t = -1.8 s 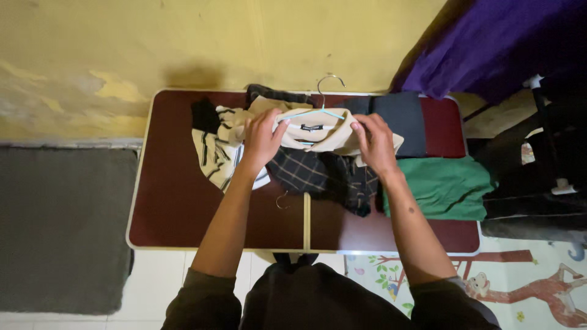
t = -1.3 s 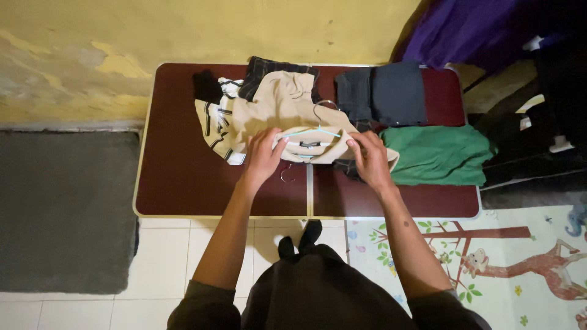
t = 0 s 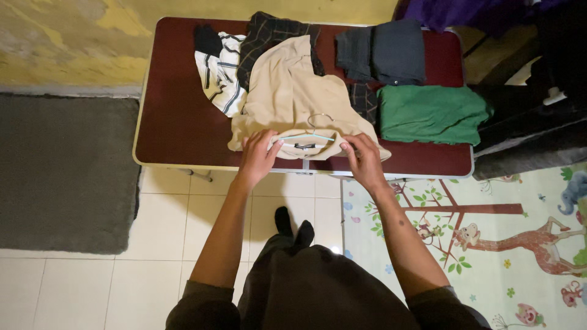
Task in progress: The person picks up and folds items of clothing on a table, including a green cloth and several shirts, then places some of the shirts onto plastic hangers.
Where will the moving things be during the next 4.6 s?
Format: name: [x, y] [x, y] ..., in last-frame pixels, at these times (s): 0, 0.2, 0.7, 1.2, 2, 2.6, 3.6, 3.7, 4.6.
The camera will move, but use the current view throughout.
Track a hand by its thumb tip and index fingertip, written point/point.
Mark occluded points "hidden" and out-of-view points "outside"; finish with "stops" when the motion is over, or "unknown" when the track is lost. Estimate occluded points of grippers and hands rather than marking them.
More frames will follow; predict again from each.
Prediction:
beige polo shirt on a light blue hanger: [295, 105] [295, 106] [292, 106] [290, 105] [292, 100] [290, 80] [290, 116] [287, 119] [292, 130]
left hand: [281, 143]/[276, 136] [280, 148]/[276, 141] [289, 161]/[282, 149] [300, 168]/[297, 147] [294, 186]/[289, 165] [293, 185]/[285, 164] [294, 183]/[287, 169] [293, 186]/[286, 172] [289, 173]/[281, 174]
right hand: [342, 144]/[343, 138] [338, 150]/[341, 143] [339, 136]/[337, 130] [343, 128]/[343, 123] [354, 103]/[353, 98] [370, 79]/[369, 75] [348, 147]/[347, 142] [345, 158]/[345, 153] [327, 181]/[329, 177]

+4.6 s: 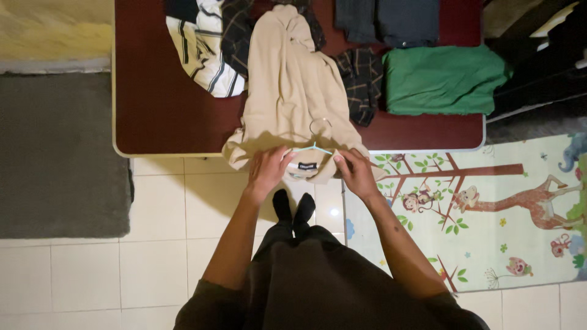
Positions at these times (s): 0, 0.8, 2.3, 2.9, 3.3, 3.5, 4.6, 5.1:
beige polo shirt on a light blue hanger: [293, 103] [293, 102] [301, 101] [302, 107] [305, 110] [304, 111] [305, 117] [306, 123]
left hand: [294, 153]/[285, 154] [297, 158]/[287, 159] [302, 121]/[301, 121] [307, 130]/[310, 124] [309, 137]/[309, 121] [310, 137]/[309, 126] [313, 142]/[306, 126] [309, 150]/[308, 137]
right hand: [336, 158]/[338, 154] [321, 155]/[320, 152] [315, 127]/[319, 104] [315, 129]/[311, 121] [321, 126]/[325, 127] [318, 133]/[326, 127] [320, 139]/[321, 130] [326, 149]/[323, 136]

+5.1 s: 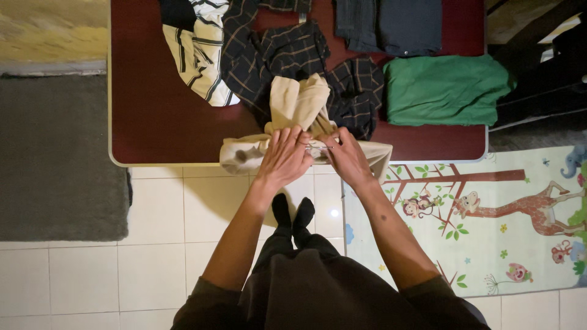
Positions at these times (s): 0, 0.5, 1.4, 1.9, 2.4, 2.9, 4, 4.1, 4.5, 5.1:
beige polo shirt on a light blue hanger: [303, 125] [305, 136] [310, 169] [314, 187] [310, 184] [320, 194] [324, 185] [326, 184] [327, 177] [326, 187]
left hand: [306, 153]/[305, 139] [309, 159]/[308, 151] [310, 184]/[310, 174] [309, 190]/[317, 172] [311, 184]/[320, 169] [310, 173]/[326, 156] [320, 173]/[320, 165] [321, 167]/[321, 163] [320, 176]/[322, 168] [328, 191]/[333, 181]
right hand: [323, 151]/[320, 138] [328, 161]/[320, 146] [328, 187]/[322, 172] [329, 191]/[328, 179] [330, 185]/[328, 171] [334, 178]/[331, 169] [338, 171]/[336, 165] [339, 168]/[342, 161] [328, 173]/[332, 164] [340, 177]/[344, 174]

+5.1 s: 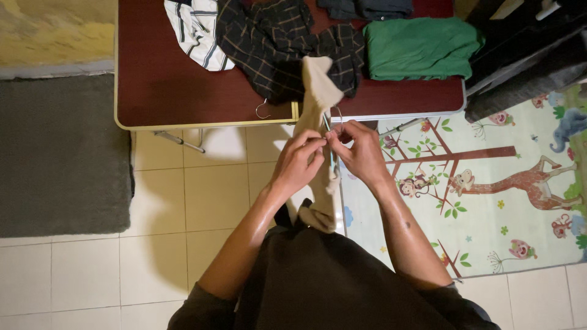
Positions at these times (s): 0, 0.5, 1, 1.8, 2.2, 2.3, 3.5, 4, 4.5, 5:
beige polo shirt on a light blue hanger: [317, 147] [318, 147] [314, 144] [322, 153] [316, 148] [322, 150] [311, 124] [307, 103] [306, 98] [301, 95]
left hand: [320, 151]/[323, 142] [309, 130]/[311, 112] [308, 126]/[311, 116] [323, 129]/[327, 118] [327, 119]/[331, 104] [324, 120]/[332, 105] [311, 76]/[324, 60] [306, 53]/[318, 38] [305, 47]/[311, 43] [301, 40]/[301, 41]
right hand: [329, 135]/[333, 134] [334, 134]/[336, 129] [339, 126]/[338, 121] [339, 133]/[335, 126] [320, 145]/[355, 100] [326, 134]/[353, 104] [339, 101]/[333, 67] [345, 71]/[328, 39] [337, 70]/[323, 41] [323, 61]/[312, 39]

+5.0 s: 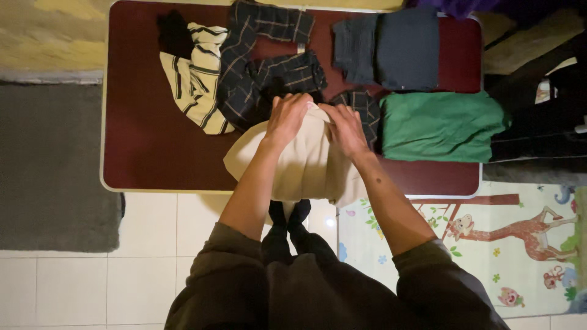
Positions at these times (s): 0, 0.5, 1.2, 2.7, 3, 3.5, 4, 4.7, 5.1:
beige polo shirt on a light blue hanger: [305, 158] [305, 161] [303, 154] [314, 148] stops
left hand: [309, 104]/[309, 105] [294, 126]/[289, 118] [281, 106]/[286, 101] [270, 140]/[259, 118] [266, 144]/[260, 131] [250, 126]/[253, 126] [256, 130]/[252, 126] [252, 144]/[255, 144] [244, 143]/[244, 141]
right hand: [330, 126]/[320, 106] [331, 122]/[324, 110] [341, 133]/[349, 116] [382, 118]/[383, 115] [374, 141]/[380, 133] [397, 123]/[397, 117] [386, 122]/[389, 113] [340, 187]/[342, 182] [353, 186]/[356, 183]

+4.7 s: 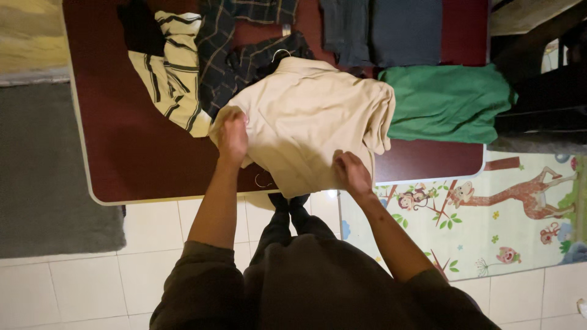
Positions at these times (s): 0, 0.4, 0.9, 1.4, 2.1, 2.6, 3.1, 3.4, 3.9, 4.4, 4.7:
beige polo shirt on a light blue hanger: [305, 124] [306, 122] [304, 124] [304, 130] [312, 133] [315, 131] [335, 139] [344, 139] [346, 137] [336, 179] [345, 191]
left hand: [239, 123]/[242, 123] [229, 123]/[229, 121] [237, 124]/[238, 126] [258, 119]/[248, 108] [279, 110]/[277, 99] [288, 122]/[287, 109] [314, 158]/[313, 136] [322, 171]/[322, 148] [323, 174]/[325, 158] [346, 194]/[346, 186] [338, 174]/[346, 163]
right hand: [337, 164]/[339, 159] [350, 162]/[353, 158] [356, 90]/[360, 75] [342, 95]/[340, 87] [353, 111]/[356, 104] [327, 123]/[336, 117] [319, 134]/[345, 117] [326, 139]/[347, 123] [332, 145]/[345, 128] [353, 171]/[352, 152] [361, 185]/[367, 151]

